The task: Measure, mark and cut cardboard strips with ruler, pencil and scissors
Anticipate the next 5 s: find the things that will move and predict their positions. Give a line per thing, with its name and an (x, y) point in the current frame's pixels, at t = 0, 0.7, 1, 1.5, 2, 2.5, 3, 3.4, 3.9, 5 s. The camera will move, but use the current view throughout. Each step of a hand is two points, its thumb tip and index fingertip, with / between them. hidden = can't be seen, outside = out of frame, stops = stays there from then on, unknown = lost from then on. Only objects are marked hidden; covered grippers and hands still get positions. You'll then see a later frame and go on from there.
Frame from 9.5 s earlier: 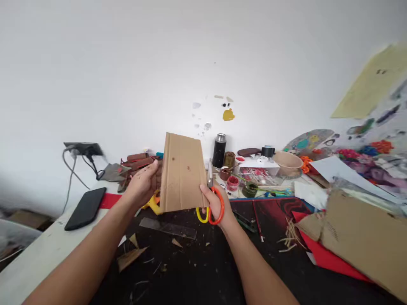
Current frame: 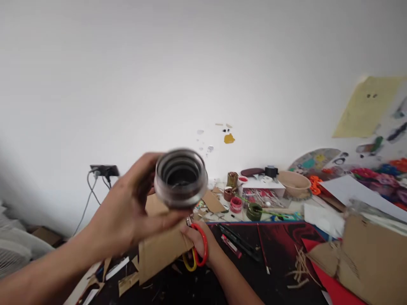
rectangular cardboard piece: (162, 246) (164, 240) (171, 242) (168, 251) (168, 227) (184, 201) (181, 201) (160, 179) (153, 173) (160, 179)
red and yellow scissors: (195, 241) (190, 239) (188, 243) (184, 250) (191, 236) (207, 222) (205, 223) (194, 233) (169, 293) outside
black thermos flask: (181, 180) (222, 165) (222, 167) stops
left hand: (188, 208)/(180, 165) (225, 158)/(221, 155) unknown
right hand: (176, 221)/(177, 231) (173, 224)/(182, 234) (170, 228)/(184, 239) (169, 241)/(180, 248) (179, 224)/(182, 230) (196, 206)/(198, 215) (193, 210)/(197, 219) (178, 223)/(186, 231) outside/(169, 278) (182, 258)/(191, 250)

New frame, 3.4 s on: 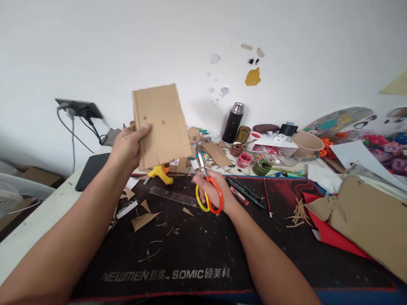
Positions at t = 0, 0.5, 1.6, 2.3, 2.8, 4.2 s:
rectangular cardboard piece: (160, 125) (150, 116) (161, 125) (155, 126) (175, 142) (184, 136)
red and yellow scissors: (205, 186) (179, 230) (172, 238) stops
clear plastic ruler: (174, 197) (174, 197) (174, 195) (168, 196) (196, 175) (194, 147)
left hand: (155, 124)/(151, 125) (136, 112)/(138, 114) (152, 123)/(153, 122) (146, 124)/(145, 123) (169, 137)/(169, 139) (178, 145)/(175, 139)
right hand: (190, 177)/(196, 183) (157, 243)/(179, 219) (191, 205)/(198, 198) (191, 207)/(195, 207) (199, 189)/(208, 193) (212, 145)/(215, 160)

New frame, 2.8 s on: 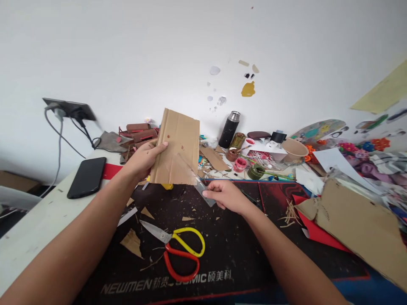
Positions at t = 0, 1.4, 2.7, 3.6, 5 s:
rectangular cardboard piece: (177, 147) (186, 142) (196, 148) (192, 146) (192, 148)
clear plastic ruler: (196, 180) (194, 153) (197, 160) stops
left hand: (171, 142)/(171, 144) (182, 151)/(177, 145) (191, 152)/(186, 152) (185, 151)/(181, 152) (186, 153)/(181, 152)
right hand: (201, 193)/(209, 197) (213, 151)/(215, 165) (215, 157)/(216, 171) (222, 154)/(221, 169) (219, 154)/(218, 170)

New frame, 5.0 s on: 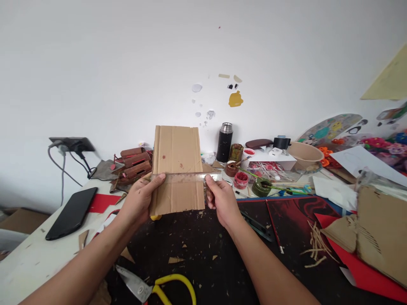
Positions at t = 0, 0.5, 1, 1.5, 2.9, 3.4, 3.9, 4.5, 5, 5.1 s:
left hand: (169, 175)/(167, 174) (170, 176)/(169, 176) (172, 176)/(168, 175) (172, 177)/(171, 177) (177, 180)/(173, 174) (174, 177)/(168, 174) (165, 171)/(162, 170) (166, 171)/(162, 170) (168, 172)/(164, 170) (170, 174)/(166, 171)
right hand: (205, 173)/(210, 191) (206, 173)/(210, 190) (206, 173)/(209, 187) (207, 172)/(210, 191) (194, 182)/(196, 197) (194, 182)/(196, 193) (197, 180)/(200, 189) (198, 179)/(201, 188) (204, 174)/(206, 188) (207, 171)/(209, 188)

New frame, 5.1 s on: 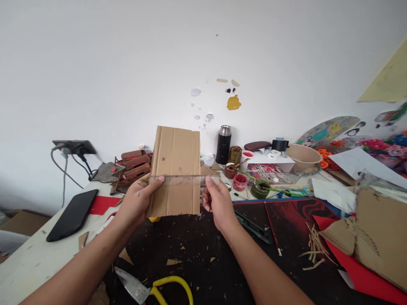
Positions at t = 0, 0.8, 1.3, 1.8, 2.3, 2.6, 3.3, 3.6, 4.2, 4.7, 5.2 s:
rectangular cardboard piece: (176, 169) (176, 170) (176, 170) (176, 170) (135, 152) (158, 161) (133, 155) (159, 183) (157, 206) (182, 175) (168, 165)
clear plastic ruler: (186, 180) (186, 180) (186, 181) (187, 180) (201, 162) (200, 175) (189, 174) (181, 186) (188, 195) (206, 174) (200, 185)
left hand: (169, 176)/(165, 174) (168, 177)/(165, 176) (169, 177)/(165, 175) (168, 177)/(165, 175) (123, 155)/(126, 156) (142, 161)/(146, 163) (123, 152)/(126, 153) (145, 175)/(148, 173) (139, 173)/(142, 168) (159, 177)/(159, 171) (143, 161)/(140, 160)
right hand: (205, 174)/(207, 190) (205, 173)/(208, 189) (204, 174)/(207, 188) (203, 174)/(208, 189) (226, 166)/(226, 180) (214, 171)/(217, 185) (215, 170)/(219, 185) (206, 174)/(212, 189) (210, 171)/(217, 186) (229, 165)/(231, 179) (217, 169)/(224, 186)

